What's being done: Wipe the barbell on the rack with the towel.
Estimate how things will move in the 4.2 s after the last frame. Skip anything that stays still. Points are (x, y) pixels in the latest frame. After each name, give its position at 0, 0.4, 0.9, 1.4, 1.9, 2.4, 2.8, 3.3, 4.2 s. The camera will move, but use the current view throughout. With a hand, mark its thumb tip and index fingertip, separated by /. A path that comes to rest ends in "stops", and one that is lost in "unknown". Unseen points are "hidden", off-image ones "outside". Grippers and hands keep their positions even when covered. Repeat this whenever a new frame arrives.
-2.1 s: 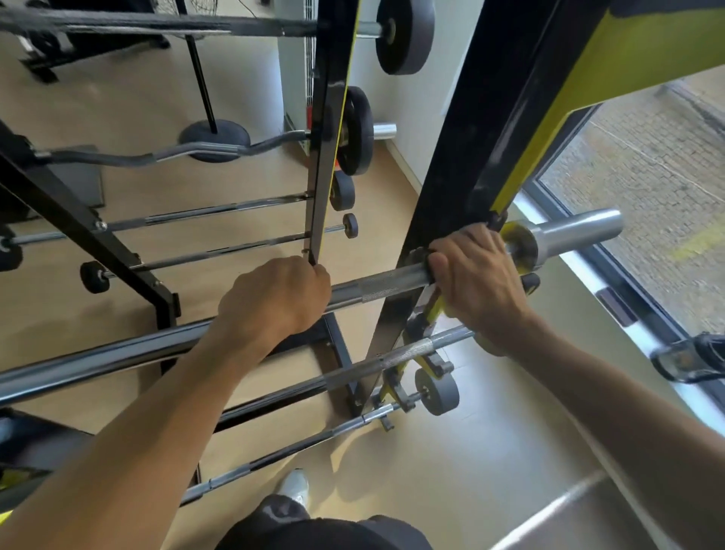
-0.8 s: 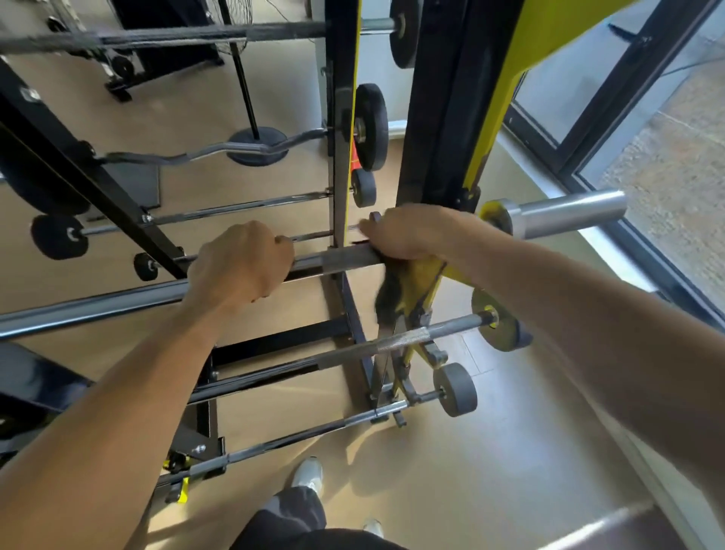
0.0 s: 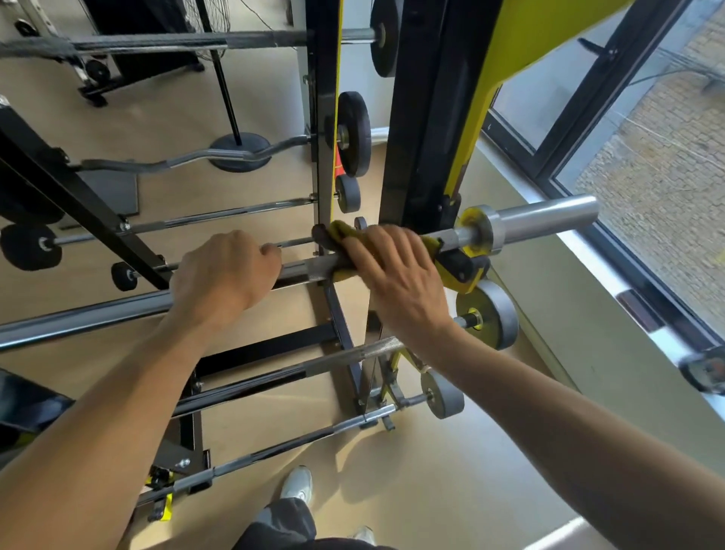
yellow and grey towel: (368, 244) (411, 252) (379, 372) (375, 345) (301, 384) (360, 353) (297, 372) (325, 366) (326, 363)
left hand: (269, 238)/(251, 277) (267, 238)/(251, 271) (304, 377)/(306, 363) (271, 358)/(265, 384) (274, 357)/(267, 382) (273, 356)/(266, 383) (276, 358)/(267, 380) (273, 356)/(265, 382) (273, 353)/(264, 383)
right hand: (369, 275)/(357, 236) (355, 266)/(352, 241) (384, 351)/(377, 342) (390, 371)/(375, 335) (298, 375)/(302, 361) (377, 350)/(375, 334) (304, 376)/(296, 361) (336, 368)/(329, 353) (349, 358)/(343, 351)

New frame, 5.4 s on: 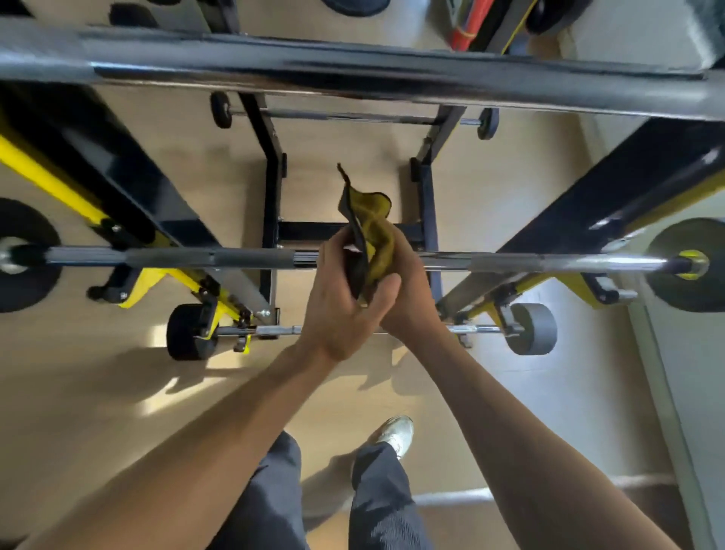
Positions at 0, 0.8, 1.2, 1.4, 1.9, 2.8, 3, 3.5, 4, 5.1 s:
yellow and grey towel: (368, 236) (209, 264) (177, 263) (161, 263) (155, 259) (144, 253) (205, 264) (224, 264) (242, 264) (306, 342)
left hand: (394, 273)/(369, 233) (111, 224)/(114, 247) (99, 226)/(113, 250) (86, 230)/(109, 254) (91, 228)/(113, 254) (91, 232)/(110, 254) (96, 230)/(114, 254) (99, 225)/(115, 254) (92, 231)/(93, 233) (306, 357)/(299, 346)
right hand: (349, 265)/(360, 229) (233, 262)/(232, 247) (152, 262)/(152, 244) (185, 277)/(174, 245) (144, 268)/(142, 245) (152, 270)/(151, 245) (230, 265)/(231, 249) (138, 263)/(140, 245) (263, 299)/(253, 255) (310, 328)/(311, 324)

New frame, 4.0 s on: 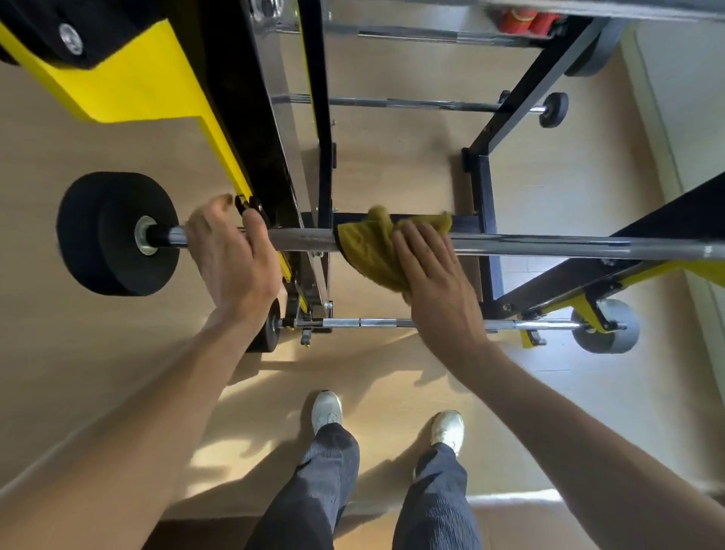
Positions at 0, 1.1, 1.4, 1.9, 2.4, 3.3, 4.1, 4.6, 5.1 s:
yellow and grey towel: (383, 247) (389, 335) (366, 321) (346, 336) (331, 320) (333, 334) (331, 325) (385, 331) (496, 332)
left hand: (247, 208)/(236, 212) (388, 350)/(378, 339) (356, 345)/(347, 349) (327, 341)/(321, 311) (323, 336)/(315, 315) (311, 320)/(312, 318) (315, 325)/(309, 320) (374, 322)/(377, 317) (447, 326)/(444, 320)
right hand: (402, 285)/(398, 237) (395, 320)/(397, 316) (373, 332)/(373, 316) (334, 326)/(335, 316) (326, 325)/(327, 317) (321, 323)/(322, 315) (325, 328)/(324, 318) (384, 326)/(385, 322) (495, 328)/(496, 323)

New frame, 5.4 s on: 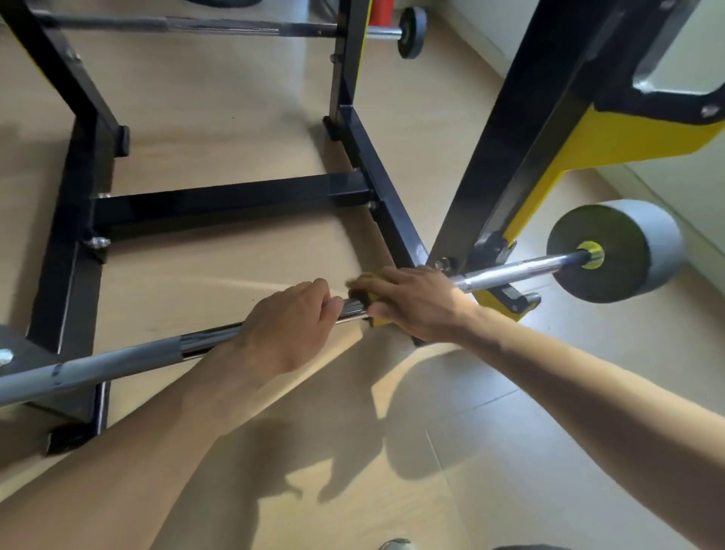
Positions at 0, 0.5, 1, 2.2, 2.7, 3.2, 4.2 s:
yellow and grey towel: (376, 299) (486, 298) (415, 306) (478, 298) (403, 314) (408, 306) (343, 348)
left hand: (338, 293)/(322, 312) (344, 291)/(332, 311) (352, 292)/(338, 311) (353, 292)/(336, 315) (348, 285)/(339, 305) (350, 281)/(339, 306) (337, 305)/(338, 291)
right hand: (366, 305)/(352, 276) (469, 293)/(472, 269) (442, 303)/(440, 280) (452, 288)/(449, 275) (387, 302)/(382, 291) (406, 302)/(400, 288) (349, 322)/(340, 294)

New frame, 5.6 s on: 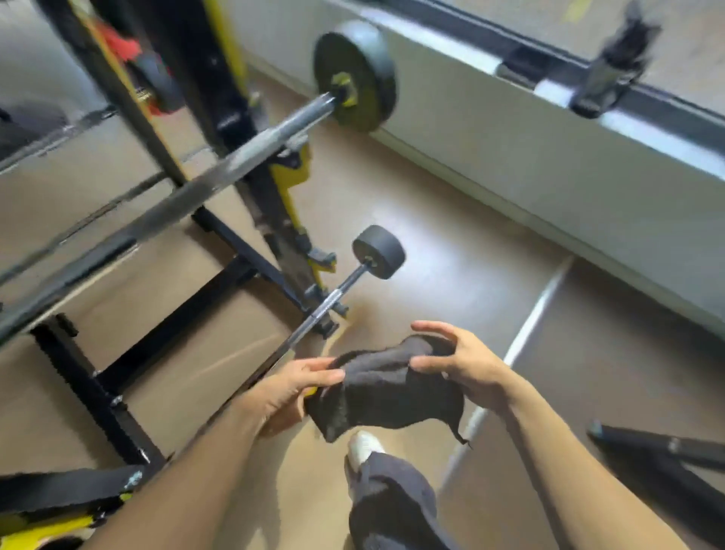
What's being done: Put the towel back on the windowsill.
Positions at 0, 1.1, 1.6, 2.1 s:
yellow and grey towel: (387, 388) outside outside outside
left hand: (352, 380)/(358, 373) outside/(706, 128) outside outside
right hand: (407, 370)/(409, 333) outside outside outside

